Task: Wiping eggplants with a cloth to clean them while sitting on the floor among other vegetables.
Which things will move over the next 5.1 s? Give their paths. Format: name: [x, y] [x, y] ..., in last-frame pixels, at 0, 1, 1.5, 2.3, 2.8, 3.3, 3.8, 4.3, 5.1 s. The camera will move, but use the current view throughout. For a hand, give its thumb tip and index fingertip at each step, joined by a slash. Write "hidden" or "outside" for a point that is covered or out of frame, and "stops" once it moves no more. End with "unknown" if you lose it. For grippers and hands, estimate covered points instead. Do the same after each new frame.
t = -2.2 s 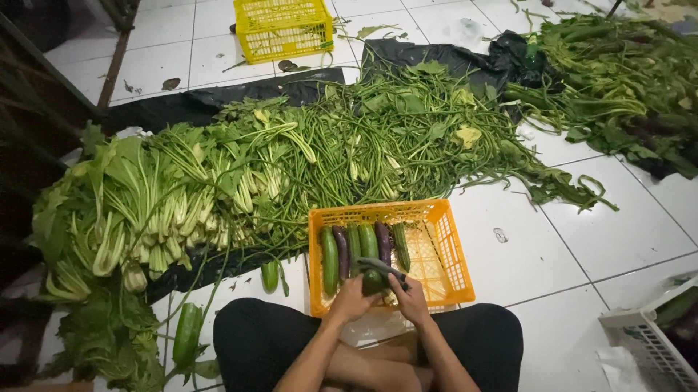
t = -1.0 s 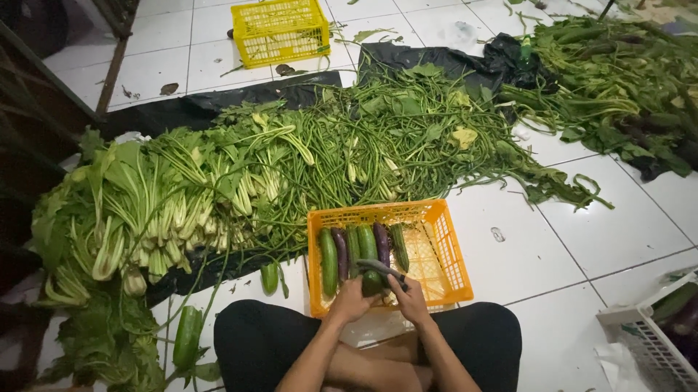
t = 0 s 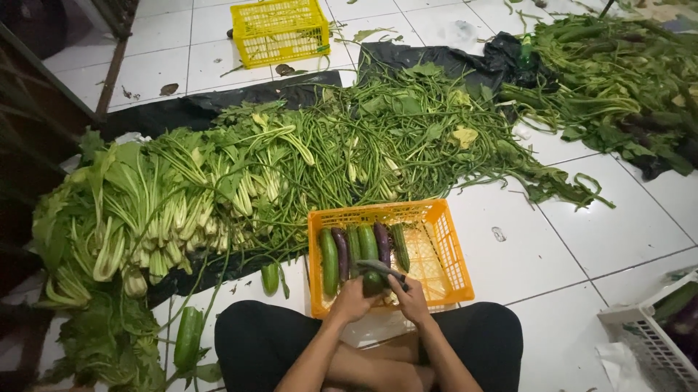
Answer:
left hand: [387, 295]/[378, 286] [372, 296]/[370, 291] [367, 300]/[366, 301] [369, 301]/[369, 298] [367, 302]/[368, 297] [377, 297]/[375, 291] stops

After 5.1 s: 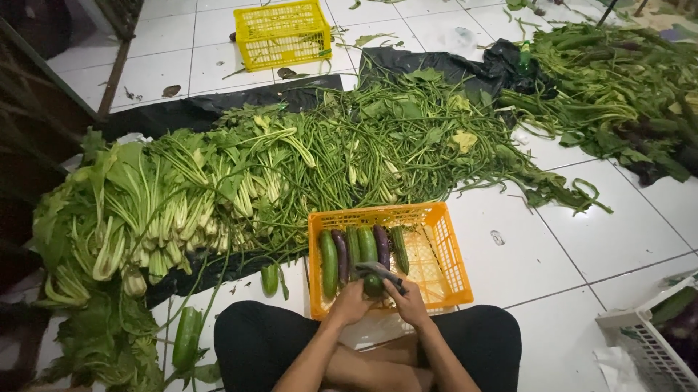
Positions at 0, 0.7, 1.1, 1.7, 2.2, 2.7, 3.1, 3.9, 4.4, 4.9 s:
left hand: [379, 299]/[374, 292] [372, 300]/[372, 294] [373, 302]/[366, 299] [368, 305]/[363, 307] [367, 304]/[367, 304] [370, 301]/[362, 309] [369, 302]/[364, 308] [370, 302]/[365, 307] [370, 301]/[365, 307] [372, 301]/[368, 299]
right hand: [386, 284]/[384, 292] [386, 288]/[381, 273] [386, 289]/[380, 274] [384, 292]/[377, 275] [384, 293]/[377, 277] [382, 289]/[374, 277] [381, 287]/[374, 279] [379, 292]/[372, 278] stops

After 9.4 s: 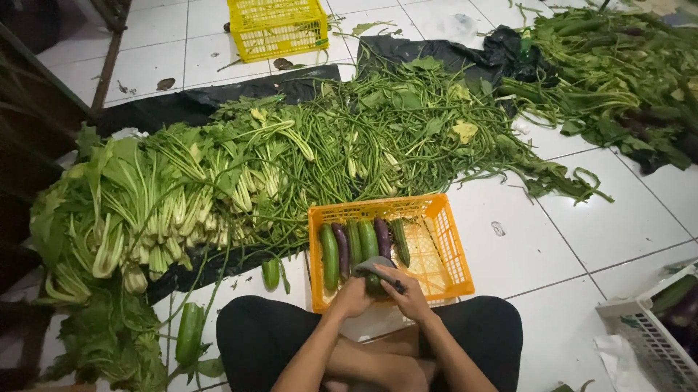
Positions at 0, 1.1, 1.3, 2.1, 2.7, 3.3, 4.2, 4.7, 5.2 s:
left hand: [369, 296]/[368, 295] [376, 297]/[371, 293] [372, 301]/[373, 293] [378, 298]/[374, 287] [377, 301]/[374, 291] [376, 300]/[370, 291] [377, 294]/[372, 278] stops
right hand: [381, 282]/[373, 269] [381, 282]/[374, 271] [384, 283]/[375, 269] [383, 281]/[376, 270] [382, 283]/[374, 270] [382, 283]/[373, 269] [381, 272]/[383, 289] stops

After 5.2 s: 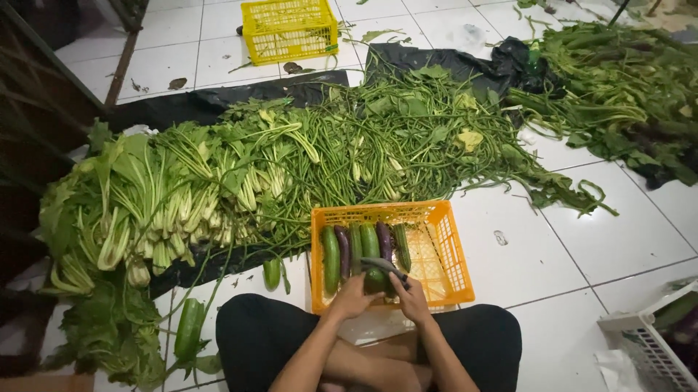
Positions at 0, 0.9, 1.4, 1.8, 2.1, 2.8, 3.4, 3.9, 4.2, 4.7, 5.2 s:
left hand: [384, 295]/[378, 280] [382, 294]/[379, 281] [382, 299]/[368, 275] [386, 292]/[372, 269] [386, 291]/[378, 273] [383, 288]/[373, 263] stops
right hand: [389, 275]/[388, 293] [387, 275]/[381, 284] [391, 275]/[390, 291] [391, 270]/[384, 288] [393, 275]/[387, 272] [393, 275]/[386, 278] [395, 274]/[386, 277] [398, 276]/[393, 288] [397, 274]/[389, 277] [397, 275]/[389, 280] [392, 277]/[384, 273]

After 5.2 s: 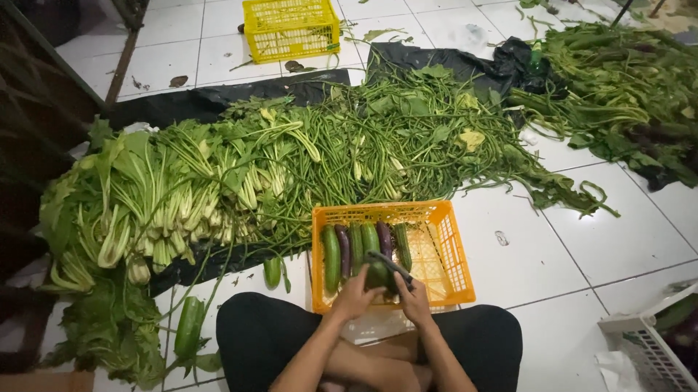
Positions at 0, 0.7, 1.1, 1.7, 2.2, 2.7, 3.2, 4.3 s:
green eggplant: [377, 274] [370, 270] [372, 280] [371, 280] [369, 269] [370, 267] [365, 270] [359, 264]
left hand: [386, 285]/[380, 266] [380, 280]/[371, 260] [383, 297]/[374, 267] [376, 297]/[370, 271] [376, 287]/[373, 266] [376, 282]/[366, 262] [373, 285]/[369, 269] [368, 277]/[364, 264]
right hand: [397, 277]/[388, 273] [389, 280]/[385, 267] [386, 285]/[379, 267] [383, 289]/[377, 268] [383, 286]/[381, 264] [385, 285]/[384, 263] [387, 291]/[379, 264] [385, 284]/[384, 263]

